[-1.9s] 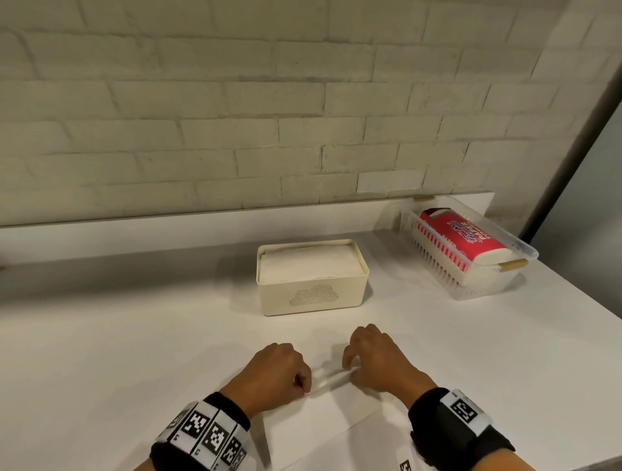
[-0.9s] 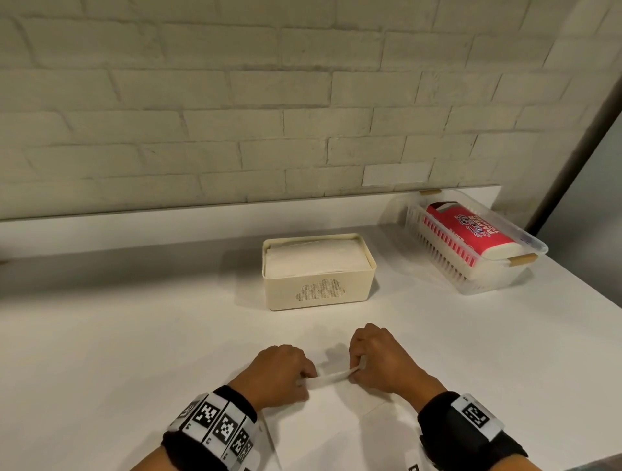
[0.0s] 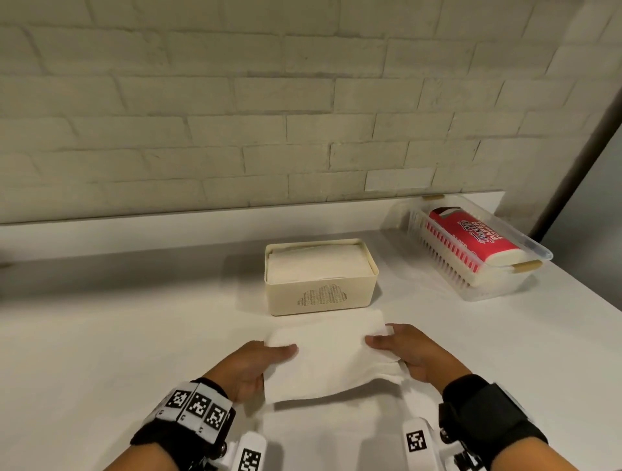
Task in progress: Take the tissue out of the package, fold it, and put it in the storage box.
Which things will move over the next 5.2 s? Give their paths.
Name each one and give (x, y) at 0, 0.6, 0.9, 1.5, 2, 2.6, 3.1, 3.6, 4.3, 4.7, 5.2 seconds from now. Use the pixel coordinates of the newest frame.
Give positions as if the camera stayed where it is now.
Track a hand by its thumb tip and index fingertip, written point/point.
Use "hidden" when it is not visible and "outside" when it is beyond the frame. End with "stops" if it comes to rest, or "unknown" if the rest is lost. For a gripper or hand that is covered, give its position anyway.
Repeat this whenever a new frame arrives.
folded white tissue: (330, 356) (325, 246) (319, 252) (314, 263) (315, 261) stops
folded white tissue: (335, 427) (335, 427) (335, 427) (335, 427) (335, 427) (335, 427) (335, 427) (335, 427) (335, 427) (337, 406) (336, 323)
left hand: (306, 351)/(299, 355) (288, 241)/(282, 234) (286, 245)/(276, 240) (285, 255)/(268, 248) (285, 243)/(267, 245) (285, 248)/(265, 243) (280, 257)/(278, 236) (266, 260)/(275, 259) (309, 393)/(305, 359) (314, 382)/(317, 367) (297, 322)/(295, 304)
right hand: (363, 341)/(361, 337) (365, 234)/(371, 225) (354, 235)/(360, 223) (359, 269)/(342, 257) (352, 258)/(344, 256) (351, 268)/(347, 277) (358, 268)/(368, 257) (374, 261)/(356, 265) (368, 386)/(368, 348) (356, 393)/(346, 363) (373, 313)/(375, 299)

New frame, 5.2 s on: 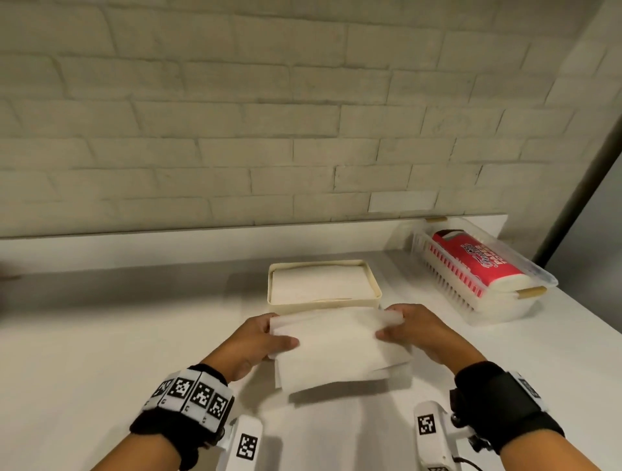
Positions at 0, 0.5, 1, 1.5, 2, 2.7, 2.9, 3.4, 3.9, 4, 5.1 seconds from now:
folded white tissue: (338, 348) (329, 284) (326, 303) (324, 301) (329, 295) (316, 300) (315, 299) (319, 296) (353, 286) (359, 284) (331, 279)
left hand: (299, 345)/(297, 326) (288, 269)/(282, 261) (290, 281)/(275, 270) (287, 295)/(264, 278) (264, 289)/(260, 277) (288, 273)/(285, 267) (288, 268)/(285, 266) (279, 286)/(279, 284) (292, 297)/(296, 280) (287, 292)/(295, 280) (317, 224)/(317, 194)
right hand: (376, 338)/(377, 323) (358, 257)/(370, 247) (355, 277)/(364, 265) (344, 270)/(354, 244) (287, 296)/(288, 299) (307, 270)/(306, 277) (309, 265)/(308, 270) (327, 248)/(327, 250) (382, 223)/(378, 227) (392, 220)/(388, 222) (319, 216)/(314, 222)

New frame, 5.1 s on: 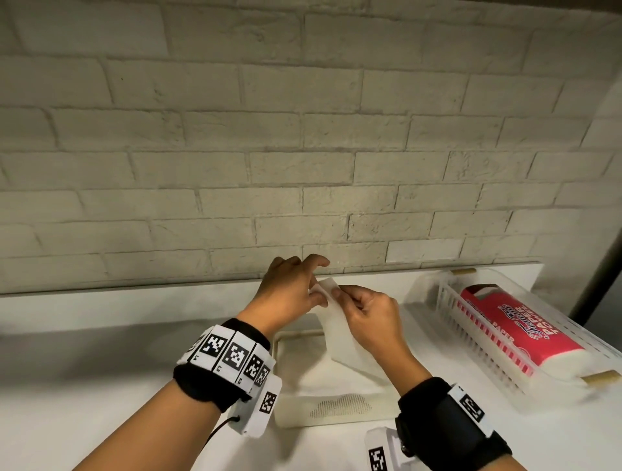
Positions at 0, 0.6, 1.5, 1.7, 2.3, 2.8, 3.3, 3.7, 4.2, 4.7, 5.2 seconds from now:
folded white tissue: (345, 340) (346, 344) (335, 329) (337, 328) (337, 361) (336, 359) (339, 361) (349, 362) (351, 354) (342, 364) (336, 355)
left hand: (332, 295)/(331, 257) (336, 282)/(335, 273) (312, 302)/(306, 291) (310, 295)/(307, 286) (288, 406)/(299, 398) (296, 392)/(302, 371) (289, 369)/(301, 369) (324, 374)/(328, 348) (301, 358)/(315, 355) (320, 415)/(315, 406) (291, 366)/(307, 358)
right hand: (334, 286)/(328, 292) (319, 296)/(322, 290) (363, 342)/(354, 331) (375, 325)/(369, 321) (400, 391)/(385, 389) (390, 359)/(373, 356) (383, 339)/(371, 341) (382, 325)/(363, 324) (384, 321)/(368, 315) (379, 396)/(372, 354) (370, 340)/(351, 337)

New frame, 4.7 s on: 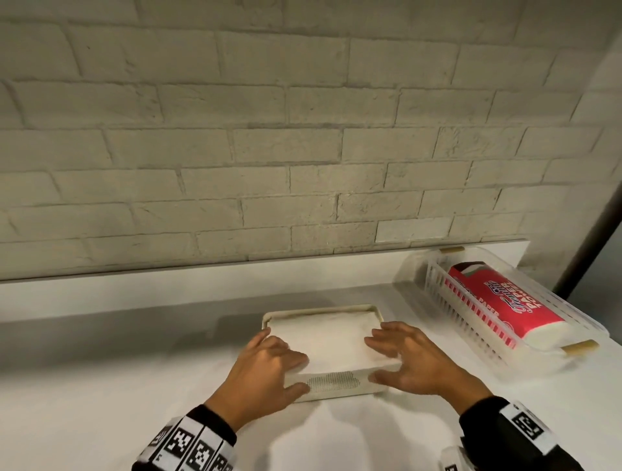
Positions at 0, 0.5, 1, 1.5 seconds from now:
left hand: (308, 391)/(305, 382) (280, 344)/(295, 337) (266, 382)/(280, 378) (273, 339)/(275, 346)
right hand: (367, 371)/(361, 331) (358, 318)/(340, 315) (383, 368)/(362, 355) (375, 336)/(372, 340)

